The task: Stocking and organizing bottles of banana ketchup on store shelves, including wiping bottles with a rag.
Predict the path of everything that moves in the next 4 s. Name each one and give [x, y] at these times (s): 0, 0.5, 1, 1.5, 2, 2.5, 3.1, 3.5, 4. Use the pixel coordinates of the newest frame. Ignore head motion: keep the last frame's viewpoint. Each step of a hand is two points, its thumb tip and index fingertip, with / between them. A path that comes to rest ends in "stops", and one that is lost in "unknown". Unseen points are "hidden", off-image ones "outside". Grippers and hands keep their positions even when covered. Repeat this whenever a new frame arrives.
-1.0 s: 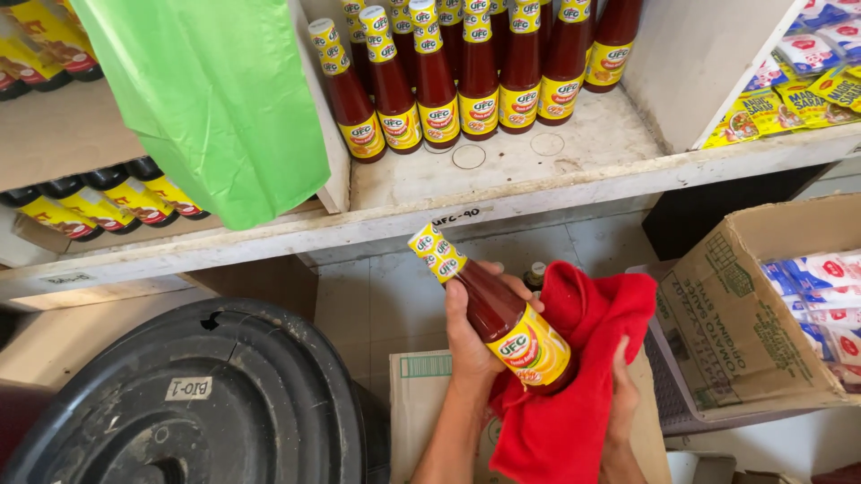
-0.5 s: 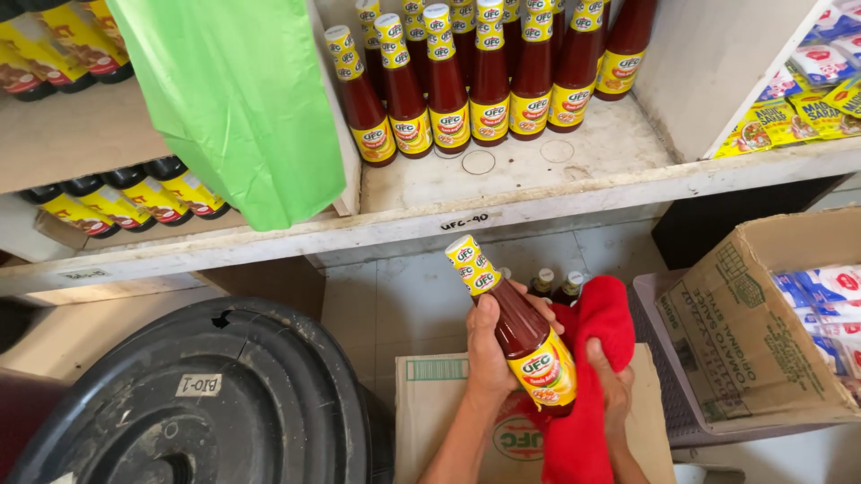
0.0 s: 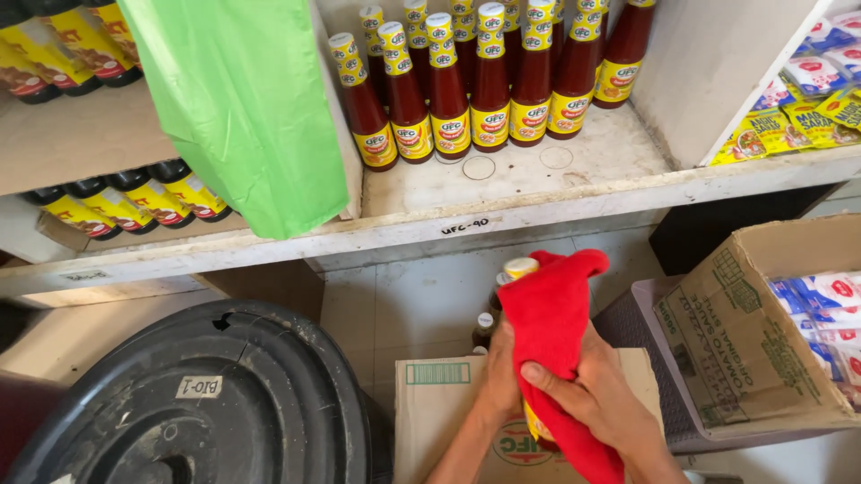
banana ketchup bottle with yellow label: [530, 383] [572, 409] [572, 407] [595, 421] [577, 371] [537, 333] [552, 326] [561, 300] [568, 252]
red rag: [554, 343] [614, 319] [629, 317] [639, 323] [618, 343] [607, 382] [629, 368] [608, 381] [683, 379]
left hand: [507, 319]/[535, 295] [562, 348]/[588, 344] [570, 353]/[602, 363] [596, 367]/[605, 353] [579, 347]/[582, 346] [506, 291]/[537, 297] [554, 299]/[535, 284] [558, 281]/[540, 253] [587, 237]/[565, 212]
right hand: [534, 360]/[542, 320] [598, 299]/[584, 296] [609, 335]/[596, 310] [642, 301]/[619, 302] [605, 339]/[604, 314] [616, 371]/[613, 350] [671, 345]/[641, 313] [629, 316]/[589, 297] [684, 323]/[643, 323]

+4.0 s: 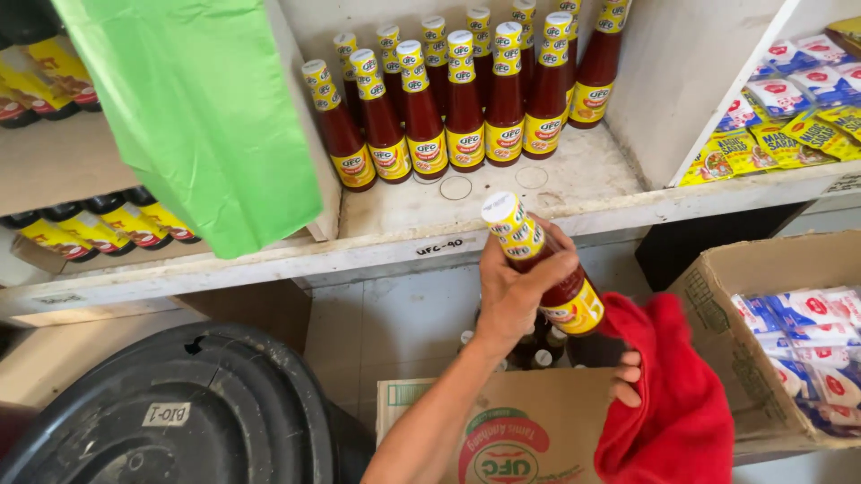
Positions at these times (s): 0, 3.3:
banana ketchup bottle with yellow label: [552, 273] [591, 87]
left hand: [569, 259]/[549, 234] [619, 38]/[593, 3]

